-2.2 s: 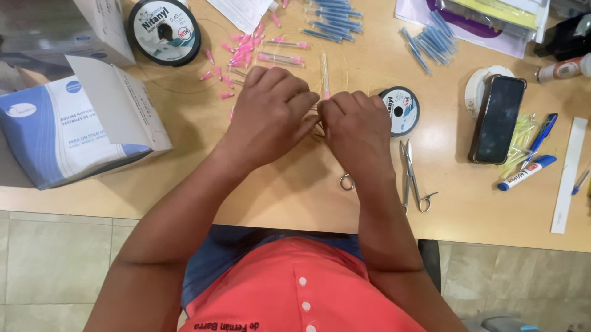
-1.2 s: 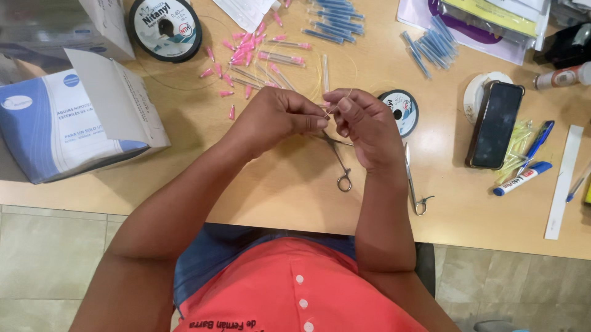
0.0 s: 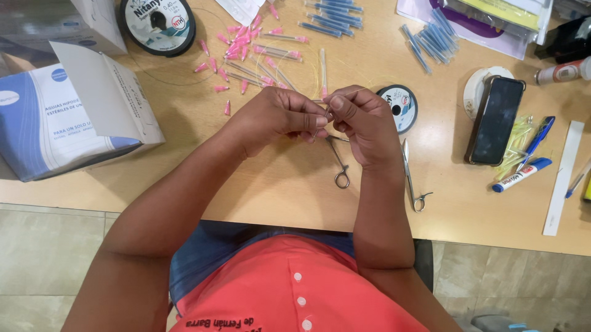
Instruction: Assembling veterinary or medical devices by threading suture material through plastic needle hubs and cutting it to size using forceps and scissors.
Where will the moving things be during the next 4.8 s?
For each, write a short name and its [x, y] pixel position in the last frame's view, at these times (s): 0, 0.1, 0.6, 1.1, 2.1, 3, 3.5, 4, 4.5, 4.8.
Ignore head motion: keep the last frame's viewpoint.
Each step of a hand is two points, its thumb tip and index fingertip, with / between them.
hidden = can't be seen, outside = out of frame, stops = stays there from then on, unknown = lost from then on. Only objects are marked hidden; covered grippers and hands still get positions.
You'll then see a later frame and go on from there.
curved metal forceps: [336, 154] [336, 154] [336, 154] [336, 154] [336, 154] [345, 156] [343, 167] [360, 162] [327, 206] [323, 209]
thin metal needle: [324, 120] [324, 120] [320, 127] [320, 128] [325, 120] [322, 121] [316, 130] [310, 138] [317, 156] [321, 172]
yellow suture thread: [323, 77] [323, 78] [323, 78] [323, 78] [322, 78] [329, 79] [325, 87] [308, 100] [300, 111] [296, 112]
left hand: [326, 126]/[327, 119] [326, 126]/[327, 119] [327, 128]/[326, 122] [327, 129]/[326, 122] [328, 131]/[327, 125] [326, 119]/[326, 113] [330, 119]/[328, 108] [311, 153]/[310, 143] [318, 172]/[315, 159] [317, 181]/[320, 170]
right hand: [334, 98]/[334, 102] [334, 100]/[332, 103] [338, 95]/[334, 98] [331, 102]/[329, 105] [343, 94]/[336, 99] [338, 179]/[344, 151] [351, 183]/[352, 159] [351, 181]/[368, 167] [369, 222]/[315, 217] [366, 220]/[315, 220]

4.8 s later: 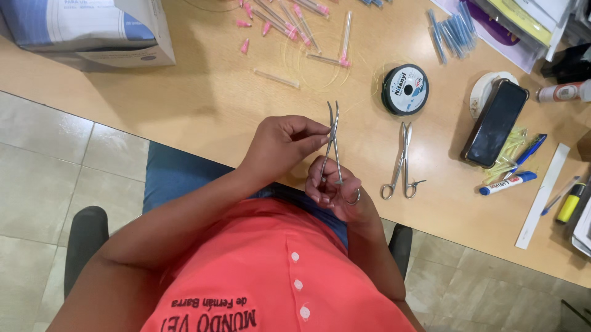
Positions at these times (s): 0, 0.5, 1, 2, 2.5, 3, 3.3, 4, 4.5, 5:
thin metal needle: [330, 132] [330, 130] [328, 128] [326, 128] [325, 128] [315, 122] [327, 136] stops
yellow suture thread: [318, 65] [317, 68] [317, 69] [317, 70] [317, 71] [316, 71] [321, 75] [327, 76] stops
left hand: [324, 139]/[328, 130] [321, 143]/[327, 130] [318, 141]/[327, 131] [318, 139]/[324, 142] [316, 141]/[323, 133] [312, 130]/[316, 120] [321, 142]/[325, 134] stops
right hand: [367, 182]/[312, 182] [372, 186]/[313, 186] [363, 179]/[320, 193] [356, 178]/[321, 196] [339, 175]/[319, 200] [374, 185]/[311, 201] [375, 178]/[314, 197] [368, 174]/[326, 200] [365, 174]/[328, 203] [363, 173]/[328, 204]

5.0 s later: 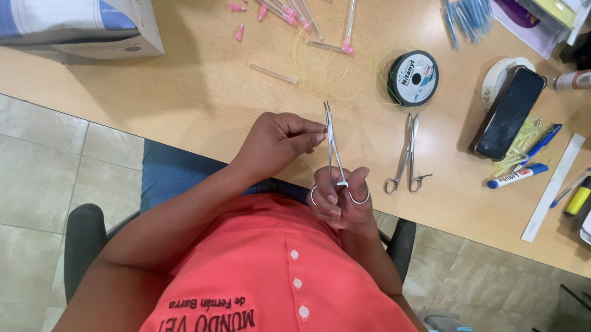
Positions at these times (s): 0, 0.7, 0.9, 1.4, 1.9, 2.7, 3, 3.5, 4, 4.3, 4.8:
curved metal forceps: [333, 153] [335, 156] [338, 154] [330, 155] [332, 153] [332, 155] [334, 155] [334, 156] [334, 155] [336, 154] [336, 170]
yellow suture thread: [332, 63] [332, 63] [333, 62] [332, 58] [331, 55] [329, 54] [329, 54] [329, 54] [327, 53] [326, 52] [326, 57]
right hand: [368, 167]/[331, 200] [365, 171]/[333, 203] [377, 171]/[330, 199] [375, 174]/[318, 198] [369, 170]/[326, 199] [351, 172]/[331, 202] [368, 170]/[332, 203] [368, 172]/[327, 204] [356, 173]/[332, 203] [370, 169]/[328, 202] [315, 206]/[330, 203]

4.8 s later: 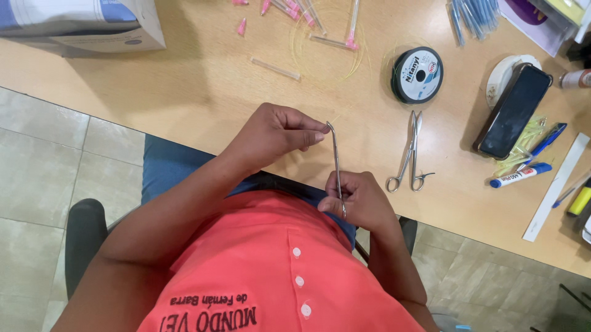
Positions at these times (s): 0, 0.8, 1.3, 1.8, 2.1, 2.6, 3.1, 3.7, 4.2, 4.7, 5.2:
curved metal forceps: [337, 169] [336, 166] [365, 165] [365, 137] [462, 127] stops
thin metal needle: [328, 129] [326, 133] [315, 105] [311, 104] [322, 118] [319, 126] [288, 40] [348, 17] outside [349, 54] [354, 48]
yellow suture thread: [328, 53] [331, 58] [335, 53] [332, 57] [335, 60] [333, 71] [304, 42] [360, 14] outside [375, 37] [373, 33]
left hand: [323, 137]/[329, 125] [322, 142]/[327, 131] [310, 118]/[315, 105] [312, 114]/[315, 106] [322, 128]/[321, 121] [316, 136]/[316, 131] [282, 45]/[285, 28] [344, 25]/[362, 2] outside [348, 64]/[371, 51] [353, 56]/[372, 35]
right hand: [315, 205]/[331, 201] [315, 197]/[332, 202] [333, 201]/[362, 178] [351, 168]/[381, 143] [359, 133]/[360, 120] [338, 111]/[327, 115] [306, 43]/[302, 48] [378, 4]/[371, 5] [366, 32]/[360, 32] [403, 23]/[399, 25] [395, 33]/[392, 33]

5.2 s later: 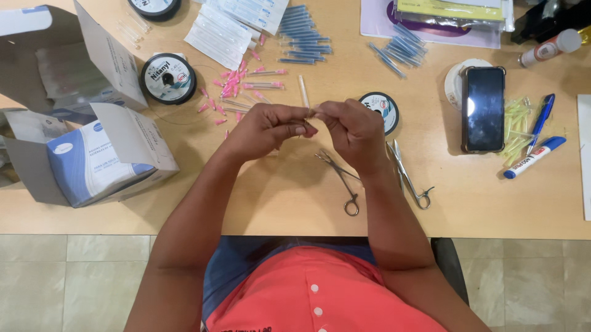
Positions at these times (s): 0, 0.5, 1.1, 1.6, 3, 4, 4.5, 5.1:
thin metal needle: [302, 125] [292, 101] [289, 103] [299, 130] hidden hidden hidden hidden
yellow suture thread: [307, 113] [292, 91] [289, 93] [300, 117] [302, 97] [306, 115] [312, 132] [308, 119]
left hand: [303, 131]/[312, 112] [294, 110]/[300, 85] [289, 112]/[297, 87] [299, 133]/[310, 112] [302, 112]/[308, 97] [306, 128]/[312, 116] [305, 143]/[311, 117] [308, 127]/[309, 115]
right hand: [319, 110]/[316, 111] [305, 126]/[302, 127] [300, 130]/[297, 130] [317, 110]/[312, 111] [310, 112]/[311, 116] [314, 121]/[315, 85] [309, 146]/[299, 116] [310, 114]/[312, 117]

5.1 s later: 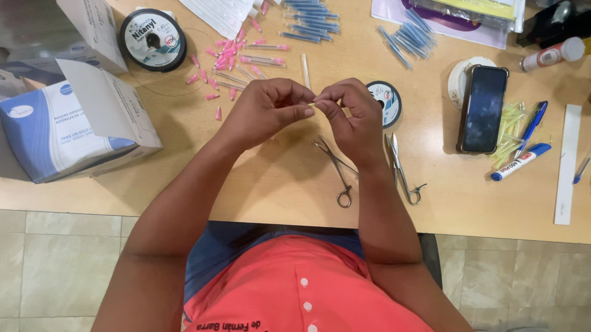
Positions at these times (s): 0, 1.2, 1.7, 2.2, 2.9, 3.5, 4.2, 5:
yellow suture thread: [314, 103] hidden [290, 102] [294, 106] [304, 105] [314, 98] [305, 104] [315, 102]
clear plastic needle cap: [256, 135] [256, 135] [256, 135] [256, 135] [276, 118] [298, 99] [288, 104] [303, 99]
left hand: [313, 112]/[315, 99] [294, 98]/[293, 107] [288, 102]/[289, 99] [289, 111]/[286, 103] [284, 98]/[291, 88] [304, 100]/[313, 92] [303, 105]/[301, 106] [297, 100]/[307, 92]
right hand: [318, 97]/[319, 102] [292, 105]/[288, 85] [294, 106]/[294, 100] [295, 108]/[297, 106] [317, 102]/[318, 102] [321, 99]/[324, 98] [309, 104]/[310, 105] [321, 101]/[322, 105]

